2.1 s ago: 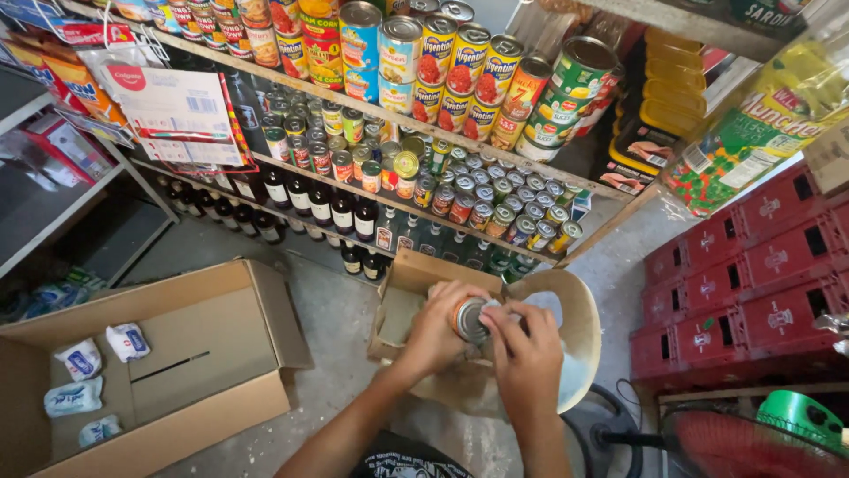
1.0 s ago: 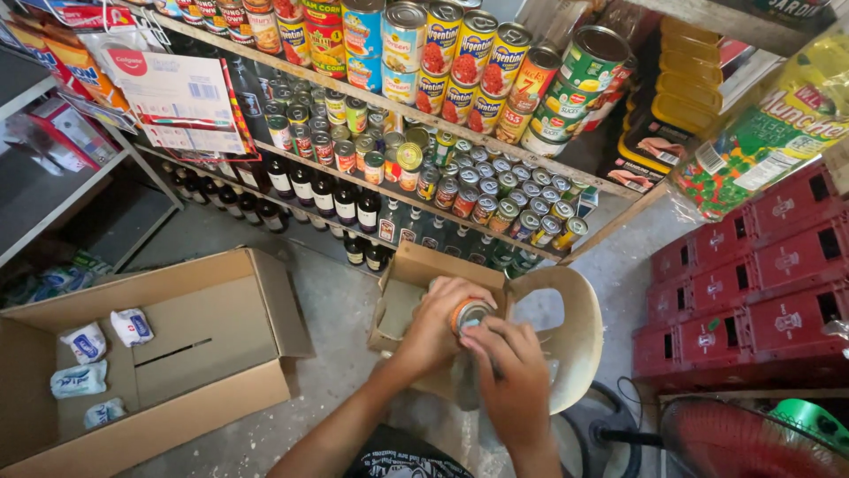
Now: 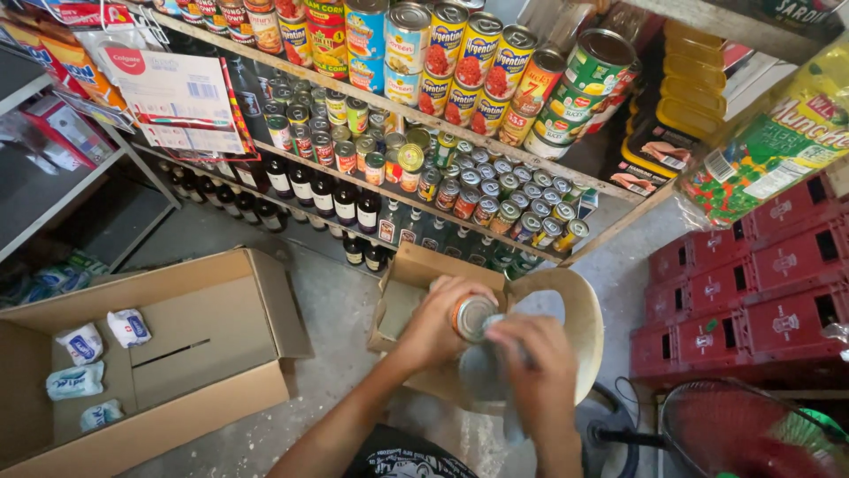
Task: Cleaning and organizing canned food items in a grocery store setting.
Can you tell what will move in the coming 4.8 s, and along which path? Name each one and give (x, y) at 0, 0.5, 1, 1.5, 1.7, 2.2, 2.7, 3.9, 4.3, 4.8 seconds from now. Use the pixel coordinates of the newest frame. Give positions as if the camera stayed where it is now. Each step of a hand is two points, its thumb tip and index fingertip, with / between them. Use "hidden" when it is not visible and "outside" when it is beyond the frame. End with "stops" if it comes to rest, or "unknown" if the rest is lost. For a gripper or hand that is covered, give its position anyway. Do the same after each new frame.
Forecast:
orange-red Lucky 7 can: (474, 317) (496, 279) (578, 127) outside outside outside outside outside stops
light blue cleaning cloth: (487, 374) (503, 356) (556, 259) (648, 95) (630, 111) (618, 125) (612, 127) (605, 102) (514, 231) (471, 264)
left hand: (485, 331)/(486, 299) (498, 304)/(494, 251) (587, 163)/(585, 84) outside outside outside outside (595, 27)/outside (566, 172)/(564, 154) (484, 235)/(483, 218)
right hand: (498, 341)/(496, 329) (488, 323)/(517, 288) (565, 182)/(595, 150) outside outside (656, 10)/outside (635, 17)/outside (652, 6)/outside (581, 146)/(585, 142) (494, 240)/(506, 233)

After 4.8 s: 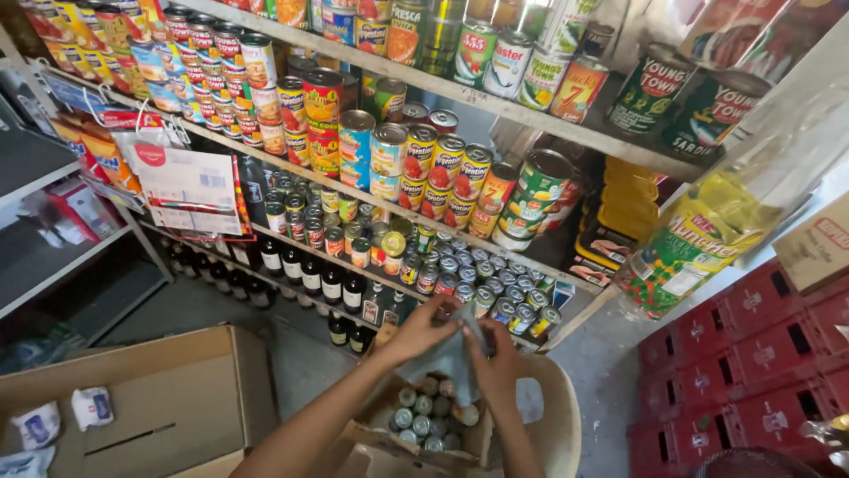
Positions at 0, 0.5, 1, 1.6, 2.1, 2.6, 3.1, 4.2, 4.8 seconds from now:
orange-red Lucky 7 can: hidden hidden (427, 377) (420, 413) (428, 387) (430, 386) (425, 406) (413, 378) (412, 401)
light blue cleaning cloth: (448, 353) (453, 420) outside (460, 452) (446, 446) (443, 441) (439, 441) (380, 458) outside
left hand: (461, 325)/(460, 308) (440, 381)/(443, 377) (409, 426)/(414, 425) (419, 427)/(415, 408) (437, 401)/(426, 372) (436, 386)/(423, 368) (411, 374)/(435, 378) (395, 345)/(421, 341) (398, 365)/(429, 363)
right hand: (469, 331)/(481, 324) (506, 377)/(500, 380) (527, 445)/(524, 447) (475, 415)/(479, 417) (446, 406)/(452, 400) (455, 408)/(459, 407) (449, 420)/(454, 406) (399, 419)/(395, 403) (399, 437)/(397, 421)

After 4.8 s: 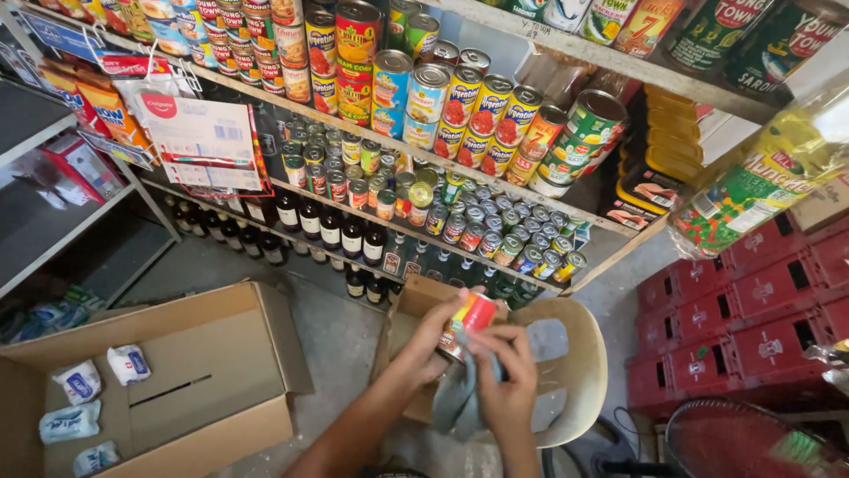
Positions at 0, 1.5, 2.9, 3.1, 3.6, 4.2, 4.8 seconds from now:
orange-red Lucky 7 can: (467, 325) (475, 345) (477, 329) (481, 340) (475, 334) (485, 335) (474, 324)
light blue cleaning cloth: (459, 396) (492, 381) (468, 405) (505, 365) (504, 359) (497, 372) (477, 387)
left hand: (460, 291)/(484, 291) (478, 315)/(493, 310) (466, 295)/(485, 292) (480, 307)/(498, 300) (472, 300)/(495, 291) (475, 304)/(489, 283) (465, 293)/(487, 283)
right hand: (474, 351)/(473, 337) (505, 328)/(507, 315) (478, 359)/(481, 345) (517, 329)/(521, 317) (515, 328)/(517, 321) (519, 327)/(523, 316) (491, 353)/(490, 342)

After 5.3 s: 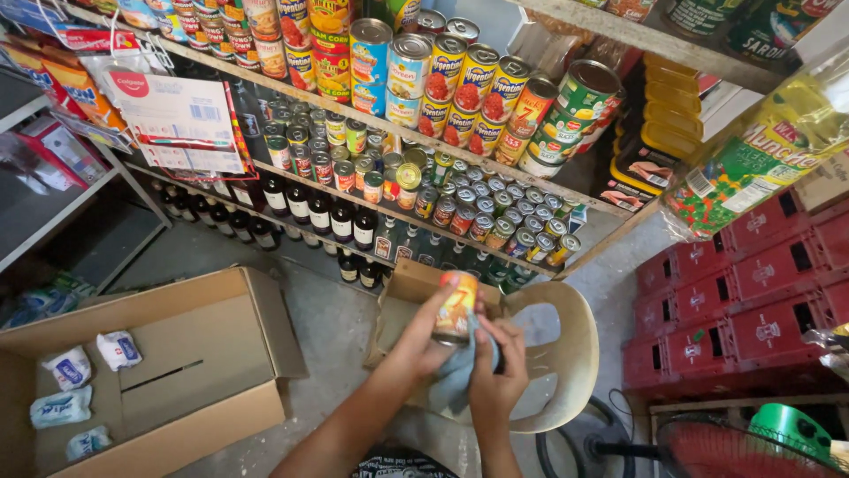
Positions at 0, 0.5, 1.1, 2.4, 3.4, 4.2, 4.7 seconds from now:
orange-red Lucky 7 can: (455, 308) (448, 303) (454, 304) (469, 323) (463, 318) stops
light blue cleaning cloth: (459, 374) (457, 367) (470, 379) (501, 372) (471, 384) (493, 376) (491, 378)
left hand: (450, 280)/(478, 289) (445, 281)/(456, 288) (448, 277)/(472, 294) (482, 332)/(485, 306) (483, 330)/(483, 304) (474, 334)/(475, 306) (475, 335)/(477, 304)
right hand: (482, 334)/(484, 321) (456, 339)/(463, 329) (477, 337)/(476, 327) (490, 331)/(493, 320) (472, 349)/(473, 335) (484, 325)/(485, 313) (480, 327)/(482, 315)

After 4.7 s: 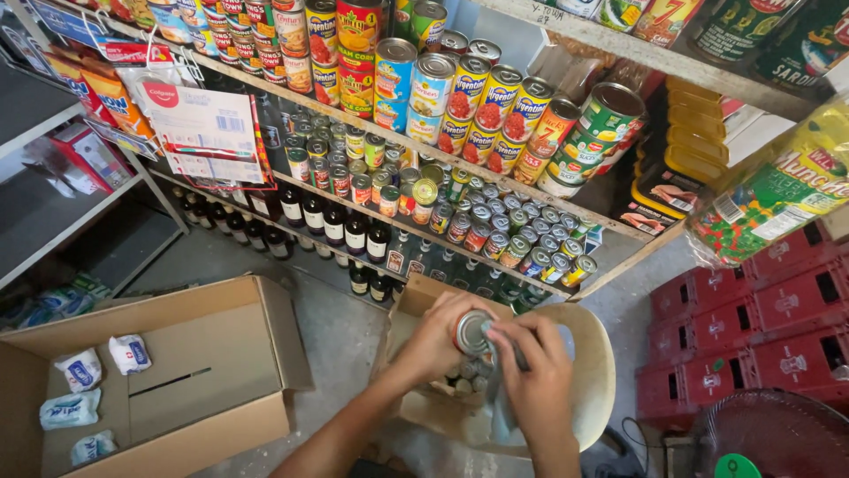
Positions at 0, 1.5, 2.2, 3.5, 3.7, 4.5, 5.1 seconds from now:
orange-red Lucky 7 can: (474, 332) (476, 327) (479, 332) (475, 335) (472, 326) (483, 307) (478, 314)
light blue cleaning cloth: (503, 392) (482, 386) (547, 390) (478, 378) (461, 397) (484, 368) (481, 369)
left hand: (487, 348)/(490, 317) (493, 339)/(494, 313) (489, 347)/(496, 313) (463, 288)/(494, 295) (456, 281)/(482, 289) (471, 259)/(513, 274) (461, 276)/(479, 287)
right hand: (493, 340)/(496, 328) (482, 350)/(485, 336) (488, 331)/(490, 318) (504, 321)/(504, 311) (475, 350)/(475, 339) (525, 311)/(523, 305) (500, 320)/(504, 310)

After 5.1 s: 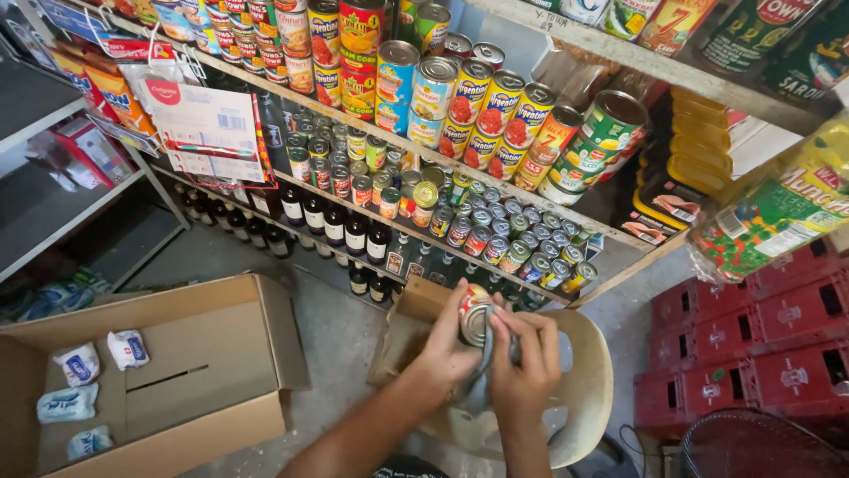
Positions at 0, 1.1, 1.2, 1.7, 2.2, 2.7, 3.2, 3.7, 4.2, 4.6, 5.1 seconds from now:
orange-red Lucky 7 can: (674, 27) (674, 27) (674, 27) (674, 27) (656, 9) (653, 8) (651, 12) (651, 9) (647, 14) (658, 15) (658, 15)
orange-red Lucky 7 can: (478, 317) (491, 275) (500, 267) (623, 140) outside outside outside outside outside outside outside
light blue cleaning cloth: (478, 374) (505, 394) (520, 390) (572, 272) (632, 138) (634, 114) (643, 131) (637, 125) (640, 131) (619, 171) (515, 273)
left hand: (461, 278)/(479, 290) (481, 230)/(507, 247) (489, 219)/(509, 225) (629, 149)/(625, 96) outside (607, 30)/outside (600, 39)/outside (602, 41)/outside (601, 50)/outside (627, 162)/(617, 135) (532, 239)/(525, 227)
right hand: (498, 325)/(503, 315) (540, 290)/(517, 283) (512, 294)/(514, 262) (583, 181)/(601, 152) outside outside outside outside outside (708, 79)/(733, 65) (541, 258)/(531, 250)

